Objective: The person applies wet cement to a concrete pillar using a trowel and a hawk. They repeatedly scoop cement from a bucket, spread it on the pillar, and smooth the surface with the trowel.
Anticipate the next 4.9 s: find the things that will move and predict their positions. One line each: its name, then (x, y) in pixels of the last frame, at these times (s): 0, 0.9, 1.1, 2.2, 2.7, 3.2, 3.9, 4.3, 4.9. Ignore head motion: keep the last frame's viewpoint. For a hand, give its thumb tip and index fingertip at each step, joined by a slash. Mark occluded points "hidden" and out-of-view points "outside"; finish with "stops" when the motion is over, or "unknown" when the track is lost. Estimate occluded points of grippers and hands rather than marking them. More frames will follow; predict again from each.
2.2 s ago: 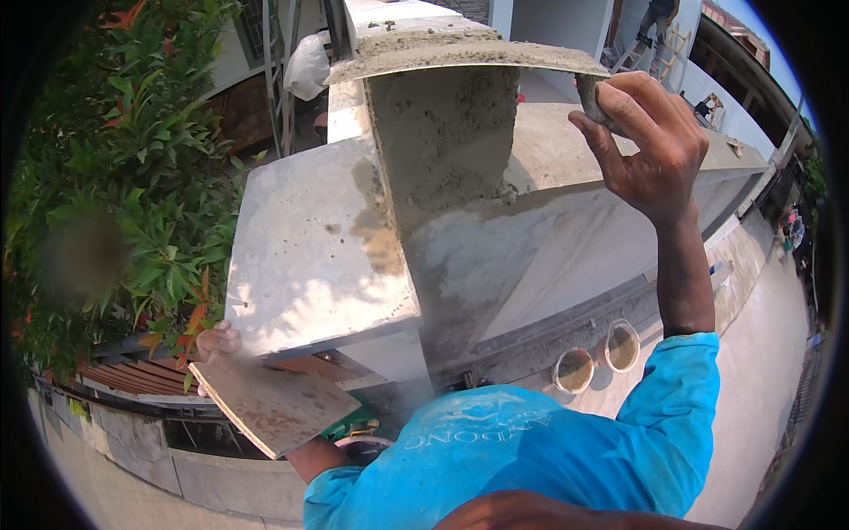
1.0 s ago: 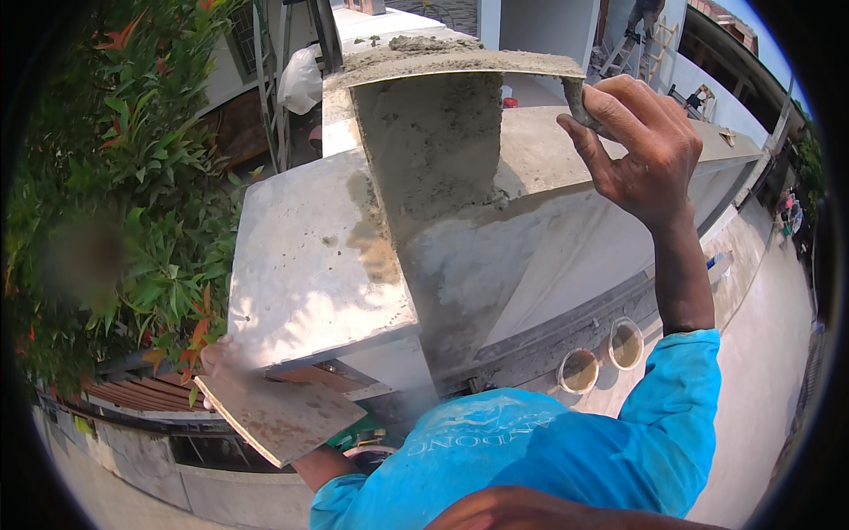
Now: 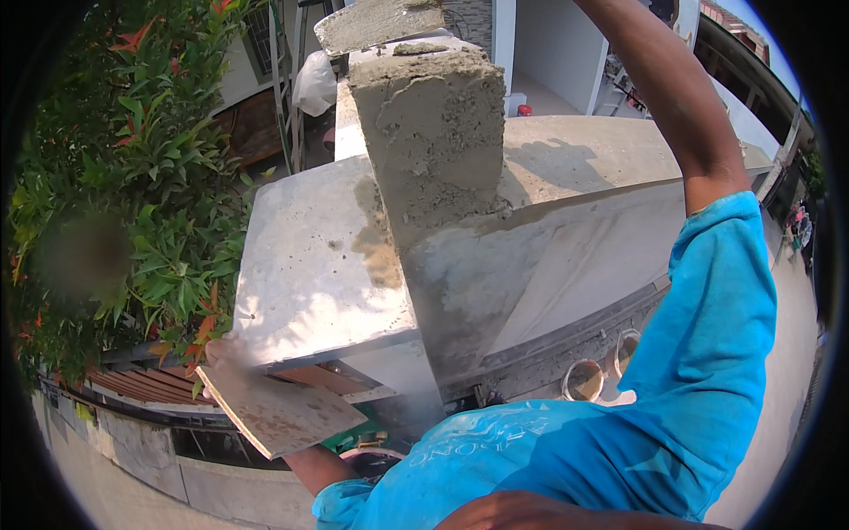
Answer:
cement-covered trowel with wooden handle: (391, 20) (509, 16) outside hidden hidden hidden (584, 78) (545, 71) (528, 78)
left hand: (230, 361)/(240, 358) (220, 358)/(236, 353) (223, 348)/(243, 342) (235, 393)/(257, 368) (228, 397)/(255, 371) (233, 389)/(254, 366) (216, 375)/(219, 359) (212, 371)/(229, 368) (213, 377)/(230, 373)

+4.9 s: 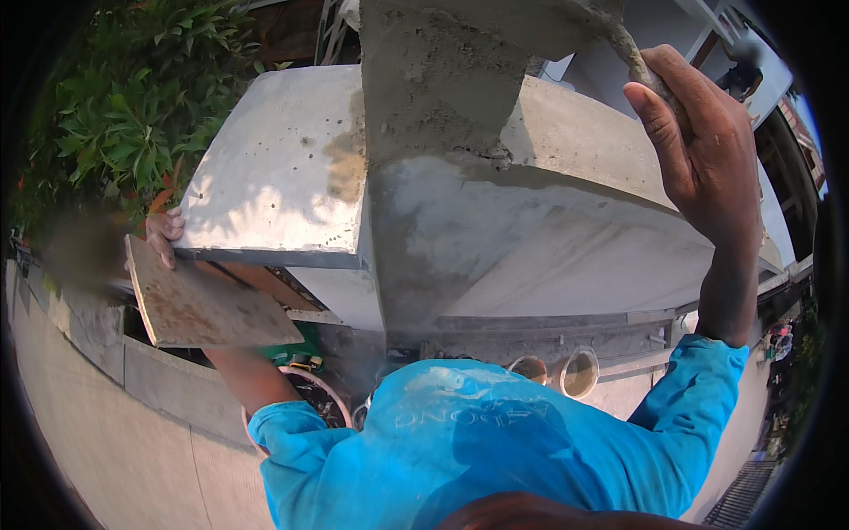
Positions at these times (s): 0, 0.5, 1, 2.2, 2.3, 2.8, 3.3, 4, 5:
cement-covered trowel with wooden handle: (577, 24) (558, 34) (537, 70) (542, 107) (544, 107) (570, 117) (621, 99) (513, 77) (521, 63)
left hand: (157, 258)/(174, 256) (153, 247)/(170, 251) (153, 247)/(166, 252) (153, 240)/(164, 240) (152, 239)/(165, 243) (156, 232)/(158, 222) (156, 249)/(165, 258) (159, 246)/(176, 252) (167, 237)/(185, 242)
right hand: (627, 97)/(631, 64) (616, 105)/(615, 68) (587, 134)/(585, 94) (639, 148)/(624, 111) (642, 147)/(627, 111) (664, 155)/(650, 124) (697, 167)/(691, 133) (633, 112)/(615, 73) (663, 132)/(653, 74)

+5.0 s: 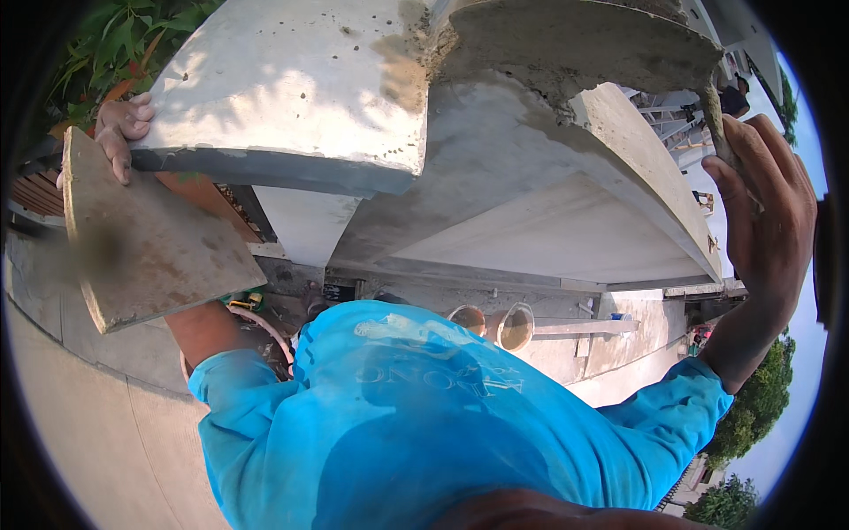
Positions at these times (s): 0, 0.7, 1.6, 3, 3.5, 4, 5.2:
cement-covered trowel with wooden handle: (624, 48) (550, 44) (586, 54) (510, 223) (656, 314) (550, 309) (500, 304)
flat wooden hawk board: (153, 241) (153, 258) (153, 244) (145, 259) (138, 268) (187, 372) (265, 341)
left hand: (115, 148)/(136, 154) (124, 155)/(145, 160) (106, 147)/(129, 150) (103, 168)/(117, 176) (82, 188)/(99, 192) (43, 286)/(72, 281) (127, 267)/(141, 241)
right hand: (721, 159)/(728, 118) (682, 77)/(671, 36) (708, 132)/(718, 103) (540, 278)/(550, 267) (643, 310)/(628, 308) (547, 303)/(538, 305) (499, 327)/(504, 324)

